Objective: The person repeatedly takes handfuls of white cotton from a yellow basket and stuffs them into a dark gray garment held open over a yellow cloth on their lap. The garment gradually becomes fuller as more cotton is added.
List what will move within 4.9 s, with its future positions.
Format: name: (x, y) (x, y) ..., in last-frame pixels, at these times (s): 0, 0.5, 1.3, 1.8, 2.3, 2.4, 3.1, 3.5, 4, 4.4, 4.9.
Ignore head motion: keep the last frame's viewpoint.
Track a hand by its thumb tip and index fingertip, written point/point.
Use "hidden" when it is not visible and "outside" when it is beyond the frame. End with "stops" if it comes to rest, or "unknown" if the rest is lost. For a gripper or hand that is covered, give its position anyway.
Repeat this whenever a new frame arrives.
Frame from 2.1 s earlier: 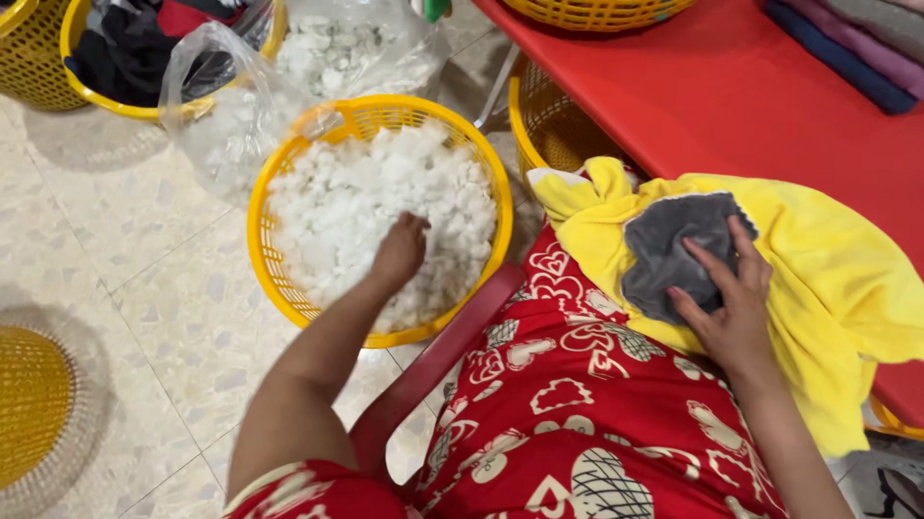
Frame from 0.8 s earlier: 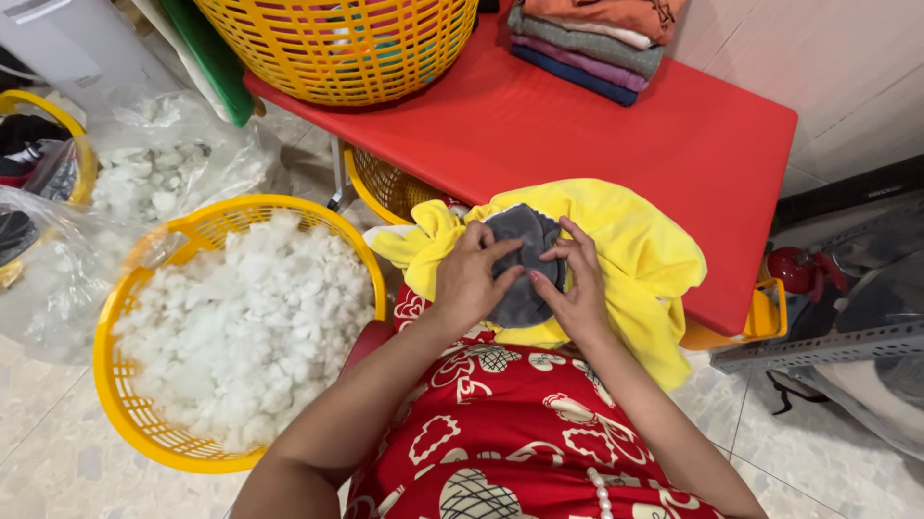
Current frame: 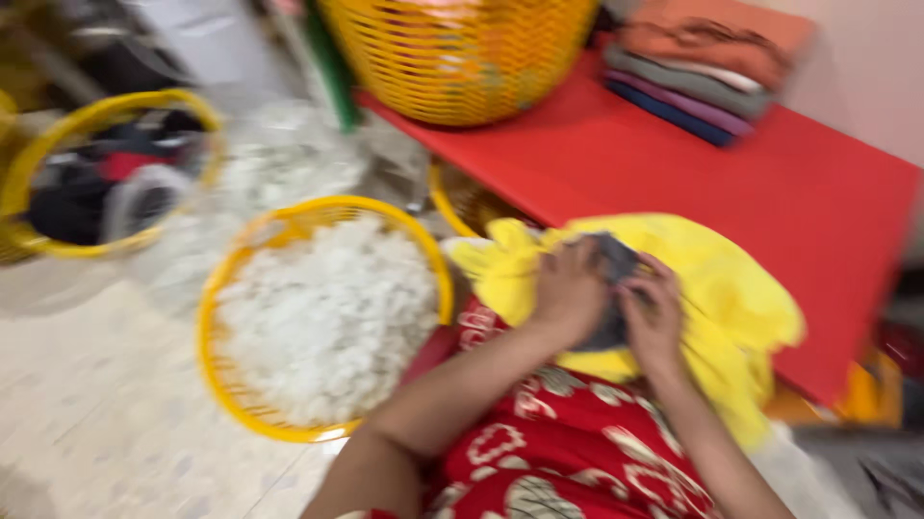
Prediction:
dark gray fabric piece: (606, 291) (603, 291) (588, 286) (584, 288) (577, 288) (584, 295) (583, 291) (573, 288) (579, 291) (573, 296) (571, 297)
white cotton tuft: hidden (609, 289) (591, 280) (584, 278) (550, 274) (548, 275) (548, 272) (530, 244) (557, 276) (540, 276) (514, 238)
left hand: (604, 291)/(601, 260) (590, 298)/(598, 283) (589, 307)/(560, 264) (582, 292)/(570, 284) (553, 284)/(545, 275) (552, 282)/(560, 263) (566, 274)/(563, 269) (520, 237)/(520, 236) (570, 285)/(558, 261) (554, 269)/(553, 269) (517, 226)/(518, 233)
right hand: (620, 290)/(625, 283) (631, 287)/(631, 280) (602, 315)/(625, 261) (596, 299)/(588, 264) (596, 293)/(613, 251) (600, 296)/(622, 252) (581, 323)/(581, 284) (573, 323)/(568, 298) (580, 323)/(575, 298) (572, 329)/(567, 305) (577, 327)/(576, 304)

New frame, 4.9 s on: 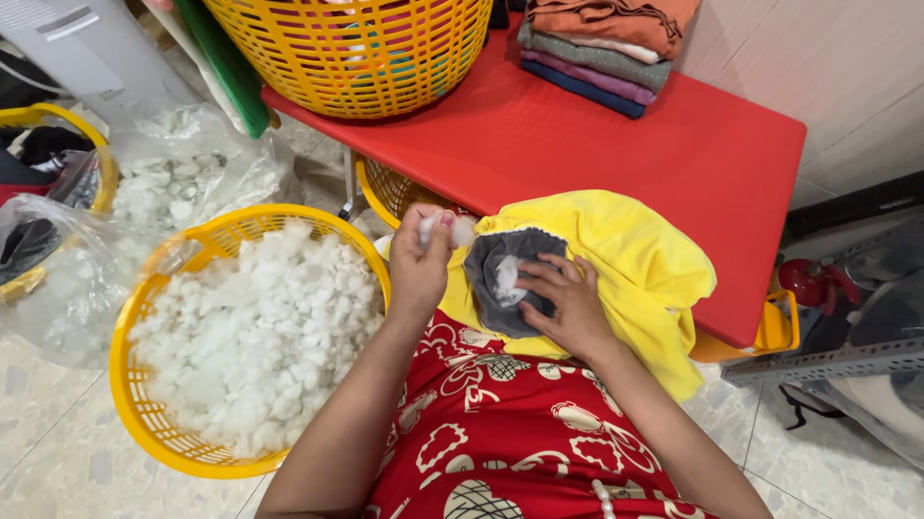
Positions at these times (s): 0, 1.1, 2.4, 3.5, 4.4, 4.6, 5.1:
white cotton tuft: (448, 231) (489, 263) (469, 248) (457, 254) (487, 255) (480, 259) (459, 259)
left hand: (449, 218)/(451, 225) (509, 283)/(508, 238) (477, 237)/(478, 236) (459, 253)/(465, 246) (510, 255)/(510, 253) (502, 258)/(503, 257) (480, 258)/(484, 257)
right hand: (521, 310)/(518, 287) (530, 305)/(535, 253) (518, 303)/(520, 265) (508, 277)/(509, 257) (518, 282)/(519, 252) (515, 282)/(512, 267) (514, 281)/(509, 268)

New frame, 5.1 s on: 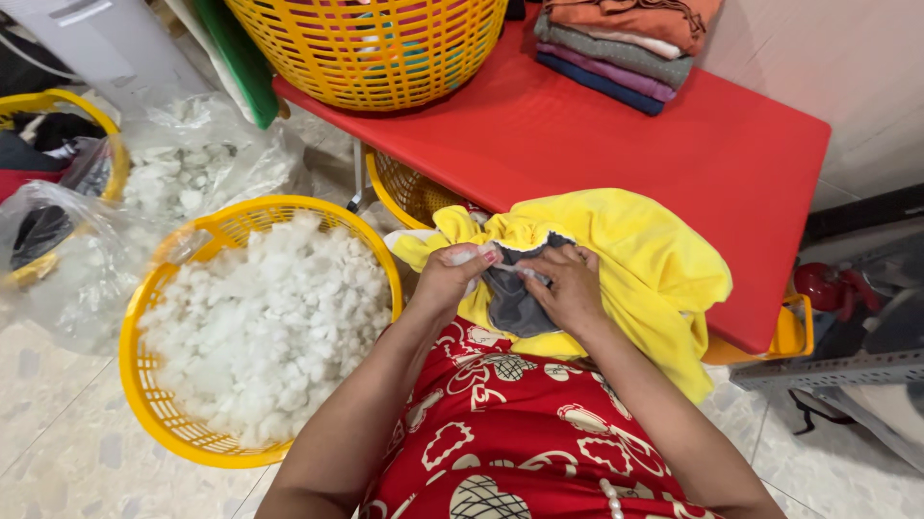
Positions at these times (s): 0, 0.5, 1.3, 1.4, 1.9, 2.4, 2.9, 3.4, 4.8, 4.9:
dark gray fabric piece: (523, 287) (528, 285) (521, 286) (520, 287) (521, 285) (538, 272) (527, 273) stops
white cotton tuft: (469, 257) (487, 262) (477, 273) (475, 273) (363, 264) hidden hidden hidden hidden hidden
white cotton tuft: hidden hidden hidden hidden hidden (548, 267) (540, 259) (540, 264) (520, 247) (523, 252)
left hand: (491, 255)/(495, 255) (509, 270)/(501, 259) (501, 281)/(498, 280) (496, 283)/(496, 284) (390, 266)/(394, 266) (344, 341)/(311, 311) (346, 320)/(335, 307) (510, 322)/(515, 300) (486, 229)/(489, 228) (490, 237)/(490, 231)
right hand: (524, 280)/(520, 267) (524, 283)/(519, 264) (513, 283)/(509, 269) (513, 283)/(508, 269) (520, 278)/(513, 268) (534, 270)/(534, 258) (537, 287)/(536, 246) (561, 264)/(565, 260) (539, 277)/(552, 232) (530, 279)/(544, 231)

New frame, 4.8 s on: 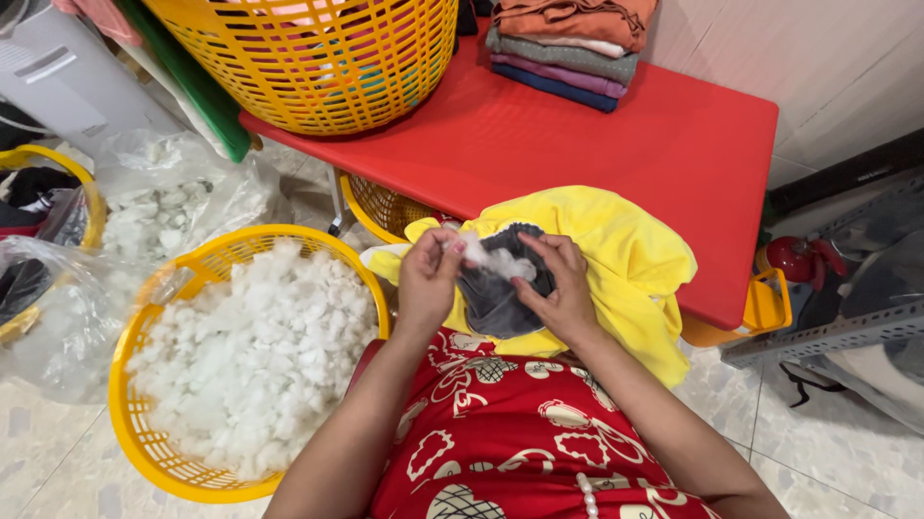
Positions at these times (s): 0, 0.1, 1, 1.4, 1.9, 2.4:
white cotton tuft: (494, 258) (497, 263) (513, 268) (515, 270) (524, 264) (525, 267)
left hand: (459, 244)/(461, 243) (464, 251)/(463, 245) (503, 269)/(498, 264) (492, 280)/(484, 261) (488, 273)/(483, 253) (505, 293)/(496, 259)
right hand: (515, 286)/(522, 241) (507, 289)/(515, 241) (510, 292)/(515, 253) (525, 277)/(522, 261) (539, 266)/(537, 255) (535, 278)/(527, 250)

